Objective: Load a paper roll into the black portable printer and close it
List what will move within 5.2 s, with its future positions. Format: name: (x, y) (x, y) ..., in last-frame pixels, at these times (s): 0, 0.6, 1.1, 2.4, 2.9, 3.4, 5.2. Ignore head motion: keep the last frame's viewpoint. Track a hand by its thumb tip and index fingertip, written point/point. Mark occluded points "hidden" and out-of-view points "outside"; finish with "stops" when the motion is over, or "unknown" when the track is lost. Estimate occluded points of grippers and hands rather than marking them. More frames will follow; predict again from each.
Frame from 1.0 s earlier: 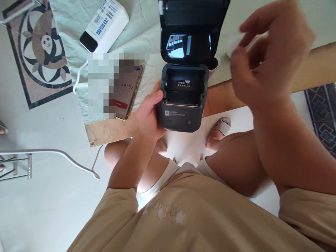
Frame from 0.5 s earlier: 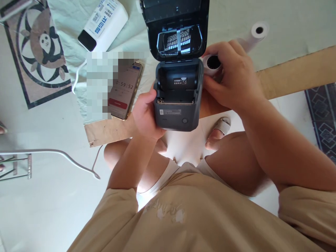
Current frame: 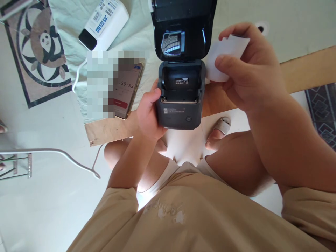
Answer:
black portable printer: (182, 89) (183, 88) (184, 87) (185, 94) (186, 94) (185, 89) (195, 88)
white paper roll with wide black core: (226, 59) (235, 47) (243, 48) (193, 77) (188, 82) (185, 97) (198, 111)
left hand: (156, 86)/(172, 79) (159, 86)/(173, 79) (165, 83)/(174, 78) (173, 83)/(177, 76) (174, 83)/(179, 78) (179, 90)/(179, 77) unknown
right hand: (214, 65)/(226, 37) (224, 57)/(237, 22) (228, 59)/(235, 18) (202, 87)/(194, 75) (201, 81)/(190, 84) (191, 108)/(192, 112) (201, 89)/(199, 56)

